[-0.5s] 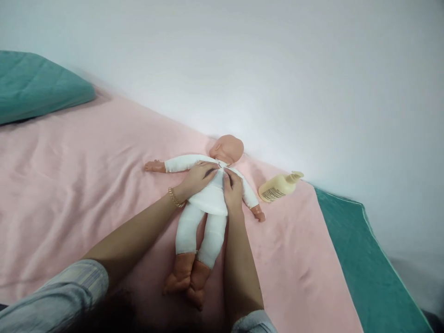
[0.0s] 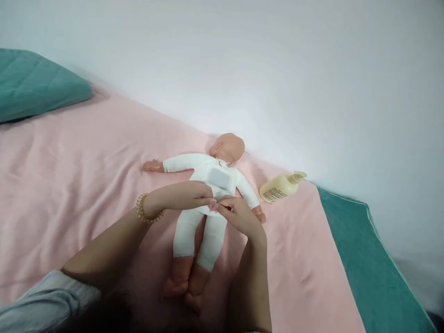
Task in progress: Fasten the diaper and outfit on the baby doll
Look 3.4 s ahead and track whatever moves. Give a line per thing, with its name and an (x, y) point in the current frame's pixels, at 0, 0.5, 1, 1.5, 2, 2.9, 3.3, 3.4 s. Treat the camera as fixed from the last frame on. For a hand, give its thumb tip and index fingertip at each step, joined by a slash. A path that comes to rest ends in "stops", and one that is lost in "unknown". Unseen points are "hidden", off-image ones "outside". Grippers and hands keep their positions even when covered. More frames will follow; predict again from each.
right hand: (215, 203)/(214, 215) (215, 198)/(213, 209) (217, 192)/(213, 204) (223, 187)/(218, 196) (225, 184)/(220, 192) (229, 171)/(223, 173) stops

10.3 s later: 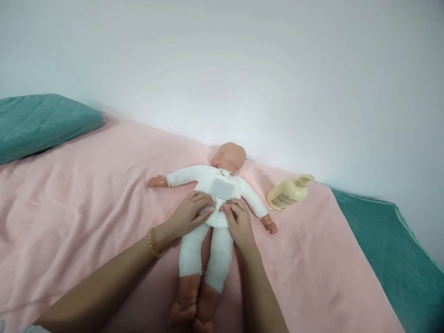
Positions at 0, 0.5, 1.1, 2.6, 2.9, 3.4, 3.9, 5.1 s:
left hand: (212, 209)/(215, 208) (212, 209)/(216, 201) (218, 178)/(223, 181) (220, 183)/(220, 178) (219, 183)/(221, 177) (217, 183)/(219, 186) (219, 215)/(214, 222) (218, 198)/(214, 204)
right hand: (226, 205)/(219, 210) (228, 203)/(223, 205) (232, 181)/(226, 185) (227, 183)/(223, 181) (226, 183)/(223, 178) (232, 189)/(228, 182) (222, 217)/(218, 229) (225, 201)/(219, 205)

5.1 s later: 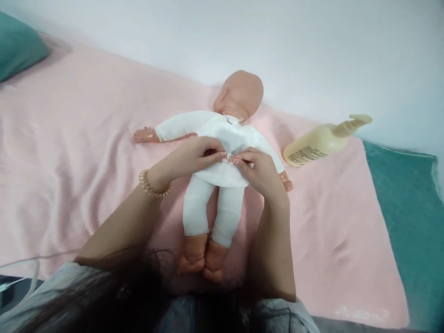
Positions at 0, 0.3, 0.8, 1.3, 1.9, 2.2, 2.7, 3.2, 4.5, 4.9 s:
left hand: (226, 154)/(220, 162) (227, 153)/(222, 162) (225, 140)/(224, 150) (224, 136)/(229, 134) (225, 136)/(230, 131) (226, 136)/(230, 134) (225, 135)/(227, 128) (225, 136)/(226, 124) (224, 142)/(220, 149) (223, 185)/(222, 187)
right hand: (234, 158)/(226, 163) (235, 157)/(228, 163) (240, 152)/(234, 156) (239, 137)/(232, 137) (236, 138)/(232, 132) (234, 137)/(230, 135) (235, 138)/(233, 131) (234, 139)/(232, 128) (243, 152)/(238, 159) (231, 179)/(224, 189)

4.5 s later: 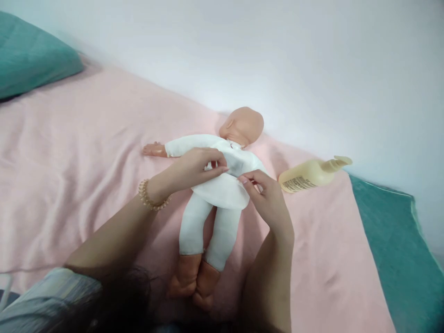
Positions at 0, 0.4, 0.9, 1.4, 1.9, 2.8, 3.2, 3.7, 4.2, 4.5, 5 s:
left hand: (228, 166)/(223, 171) (222, 205)/(221, 207) (215, 206)/(227, 198) (214, 197)/(223, 191) (216, 192)/(224, 185) (220, 174)/(224, 179) (222, 169)/(228, 173) (223, 160)/(232, 156) (226, 153)/(230, 156) (226, 154)/(231, 154) (225, 155)/(230, 151)
right hand: (243, 177)/(238, 182) (229, 200)/(222, 208) (231, 191)/(226, 200) (230, 188)/(225, 192) (232, 183)/(227, 189) (234, 180)/(229, 184) (238, 176)/(231, 180) (243, 164)/(239, 158) (240, 161)/(234, 158) (238, 161)/(235, 156) (236, 161)/(234, 154)

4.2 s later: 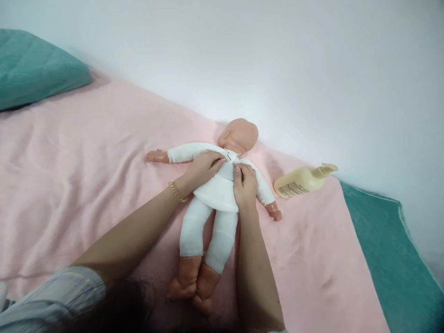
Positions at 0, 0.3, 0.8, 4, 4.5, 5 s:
left hand: (224, 160)/(228, 162) (224, 161)/(229, 161) (224, 161)/(228, 158) (225, 184)/(224, 190) (227, 182)/(224, 189) (227, 166)/(232, 164)
right hand: (238, 167)/(232, 165) (236, 167)/(233, 162) (234, 167)/(232, 161) (234, 182)/(227, 190) (233, 180)/(228, 189) (235, 171)/(234, 162)

